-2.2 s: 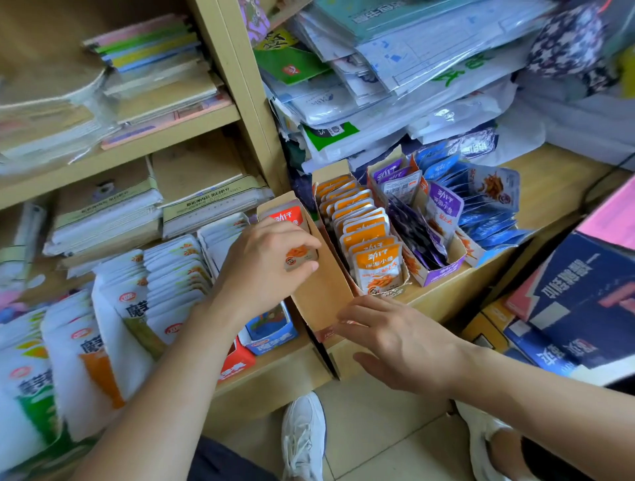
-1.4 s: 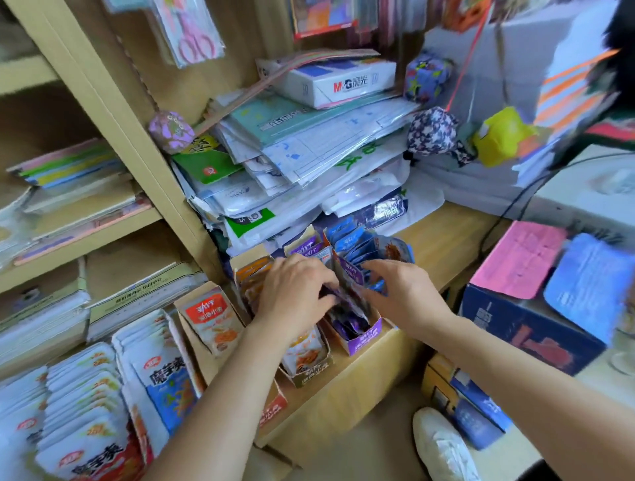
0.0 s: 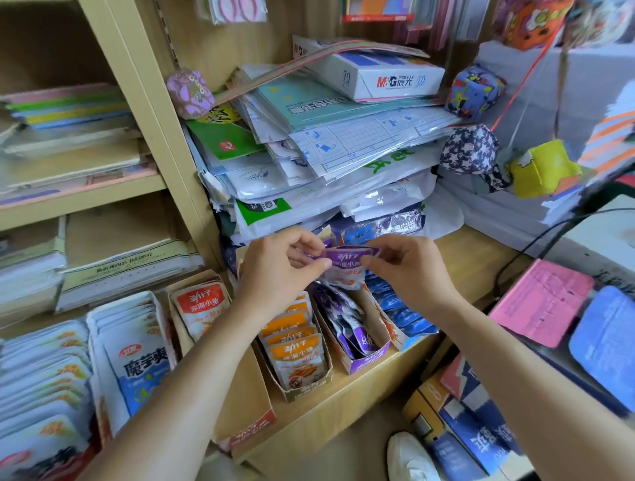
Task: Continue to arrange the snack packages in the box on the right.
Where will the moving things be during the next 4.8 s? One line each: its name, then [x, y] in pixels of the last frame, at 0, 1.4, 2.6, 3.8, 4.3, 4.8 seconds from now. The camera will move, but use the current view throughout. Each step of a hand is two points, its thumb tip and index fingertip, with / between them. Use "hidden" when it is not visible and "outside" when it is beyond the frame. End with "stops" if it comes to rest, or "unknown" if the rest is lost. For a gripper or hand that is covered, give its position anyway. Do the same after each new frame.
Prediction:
purple snack packet: [345, 267] [342, 251] [365, 208] [329, 269] hidden hidden
purple snack packet: hidden [298, 232] [330, 263] hidden hidden hidden
purple snack packet: hidden hidden [341, 305] [337, 304] [339, 285] [339, 289]
left hand: [326, 261]/[321, 251] [269, 221]/[269, 224] [322, 280]/[326, 273] [318, 274]/[321, 248] [320, 272]/[317, 249] [327, 271]/[327, 268]
right hand: [363, 256]/[363, 253] [369, 235]/[365, 236] [394, 206]/[400, 206] [327, 330]/[338, 292] [365, 266]/[352, 262] [362, 273]/[344, 256]

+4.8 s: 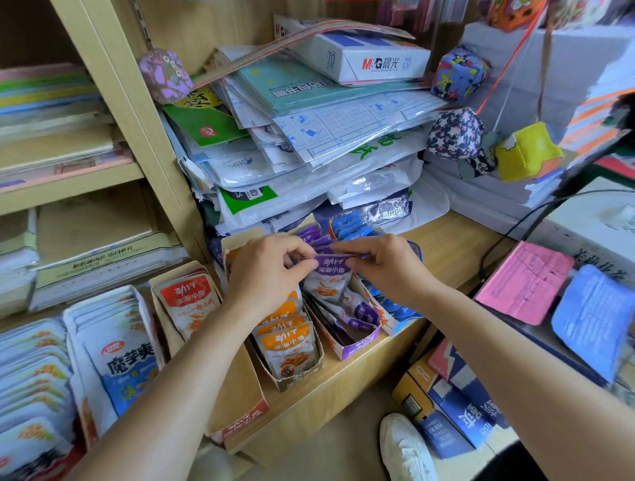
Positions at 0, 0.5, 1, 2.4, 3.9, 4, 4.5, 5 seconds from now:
purple snack packet: [328, 277] [334, 270] [333, 266] [335, 234] [319, 258] [317, 257] hidden hidden
purple snack packet: hidden hidden hidden hidden [351, 270] [341, 281] [327, 281] [324, 277]
left hand: [316, 259]/[316, 256] [299, 254]/[302, 249] [299, 244]/[298, 250] [315, 268]/[306, 223] [309, 240]/[299, 240] [309, 240]/[301, 241] [329, 266]/[323, 262] [320, 261]/[311, 260]
right hand: [351, 260]/[333, 243] [356, 255]/[352, 253] [354, 250]/[349, 245] [369, 234]/[376, 231] [374, 252]/[368, 244] [356, 257]/[347, 249] [346, 272]/[347, 260] [367, 316]/[367, 298]

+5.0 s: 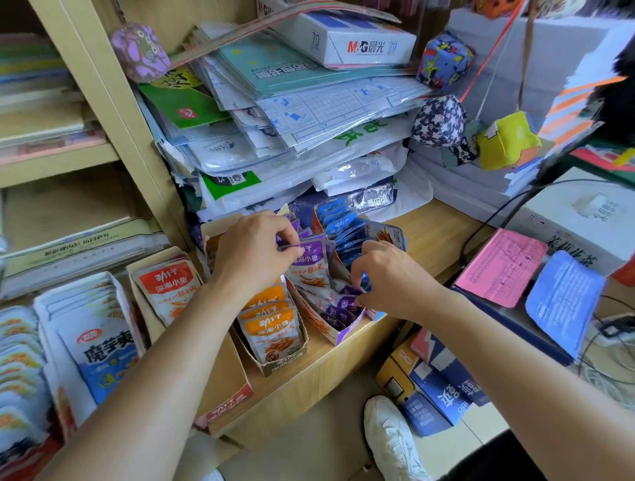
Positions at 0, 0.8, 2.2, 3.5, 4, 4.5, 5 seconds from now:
purple snack packet: [335, 300] [353, 244] [321, 282] hidden hidden hidden hidden
purple snack packet: hidden hidden hidden [332, 288] [332, 287] [354, 269] [353, 277]
left hand: [304, 247]/[296, 246] [298, 241]/[292, 241] [318, 256]/[305, 245] [311, 236]/[298, 242] [297, 246]/[291, 257] [306, 246]/[301, 249] [315, 258]/[312, 259]
right hand: [351, 301]/[351, 283] [387, 228]/[392, 228] [338, 329]/[346, 312] [334, 273]/[339, 224] [334, 262]/[326, 233] [369, 251]/[370, 240] [380, 238]/[371, 237]

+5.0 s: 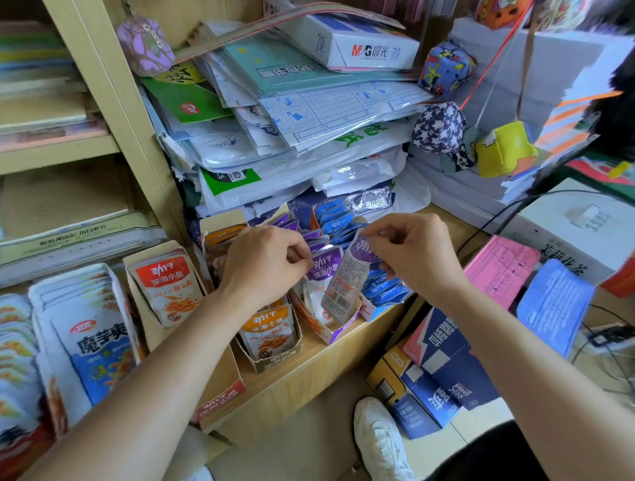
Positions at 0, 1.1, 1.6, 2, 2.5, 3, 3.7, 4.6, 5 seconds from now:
purple snack packet: [349, 277] [328, 291] [332, 296] [323, 294] stops
left hand: [312, 257]/[309, 258] [310, 263]/[309, 259] [318, 264]/[322, 262] [294, 247]/[295, 245] [290, 234]/[293, 234] [299, 243]/[293, 244] [289, 229]/[287, 234] [270, 225]/[268, 216] [264, 218]/[263, 215]
right hand: [377, 239]/[368, 238] [333, 284]/[318, 254] [339, 270]/[337, 263] [334, 273]/[323, 236] [342, 261]/[334, 233] [330, 265]/[319, 237] [343, 272]/[334, 269] [322, 275]/[309, 222] [317, 275]/[306, 231]

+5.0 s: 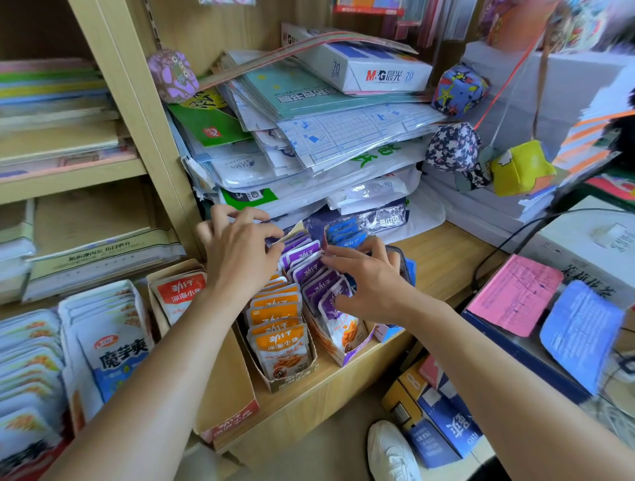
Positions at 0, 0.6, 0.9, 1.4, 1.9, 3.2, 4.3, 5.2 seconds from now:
box of blue snack packets: [382, 258] [382, 258] [382, 258] [382, 258] [382, 258] [408, 283] [402, 285] [412, 284]
blue and white snack packet: hidden hidden hidden [401, 266] [401, 266] [401, 266] [401, 266] [439, 239]
left hand: [281, 237]/[280, 233] [289, 242]/[288, 239] [288, 245]/[285, 237] [301, 275]/[302, 273] [295, 293]/[308, 274] [405, 308]/[401, 293] [407, 300]/[412, 299] [386, 237]/[386, 243]
right hand: [332, 294]/[321, 249] [328, 294]/[320, 248] [329, 294]/[321, 251] [335, 313]/[323, 261] [334, 337]/[319, 278] [401, 322]/[409, 290] [443, 331]/[431, 305] [454, 239]/[447, 245]

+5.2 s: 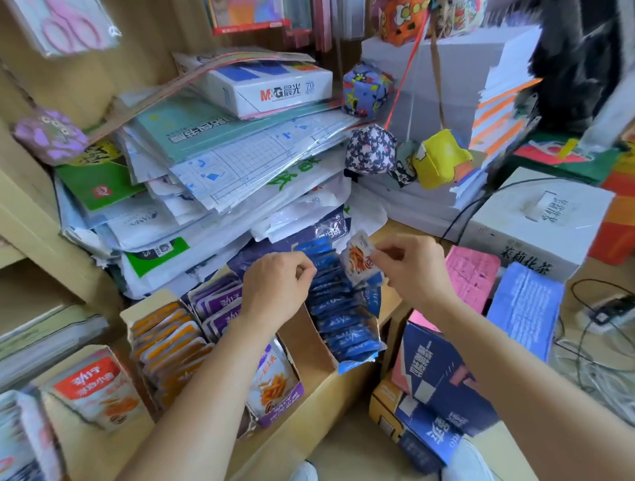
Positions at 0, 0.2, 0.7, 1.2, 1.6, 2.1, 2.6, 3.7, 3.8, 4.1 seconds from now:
blue and white snack packet: [359, 259] [362, 250] [361, 230] [305, 236] [299, 252] [309, 260] [303, 255] hidden hidden hidden
blue and white snack packet: [370, 296] [370, 296] [370, 296] [365, 288] [376, 233] [381, 228] [379, 232] [316, 228] [328, 234] [353, 227]
left hand: [311, 263]/[313, 269] [340, 279]/[338, 249] [328, 242]/[325, 237] [279, 228]/[280, 224] [274, 238]/[275, 230] [304, 262]/[305, 256] [288, 242]/[294, 243] [284, 241]/[286, 240] [297, 251]/[298, 248] [307, 282]/[309, 274]
right hand: [378, 252]/[373, 260] [380, 233]/[378, 244] [403, 228]/[399, 231] [371, 286]/[369, 284] [404, 230]/[406, 235] [414, 218]/[413, 221] [411, 219]/[412, 223] [366, 239]/[364, 221] [370, 234]/[367, 226] [392, 220]/[390, 210]

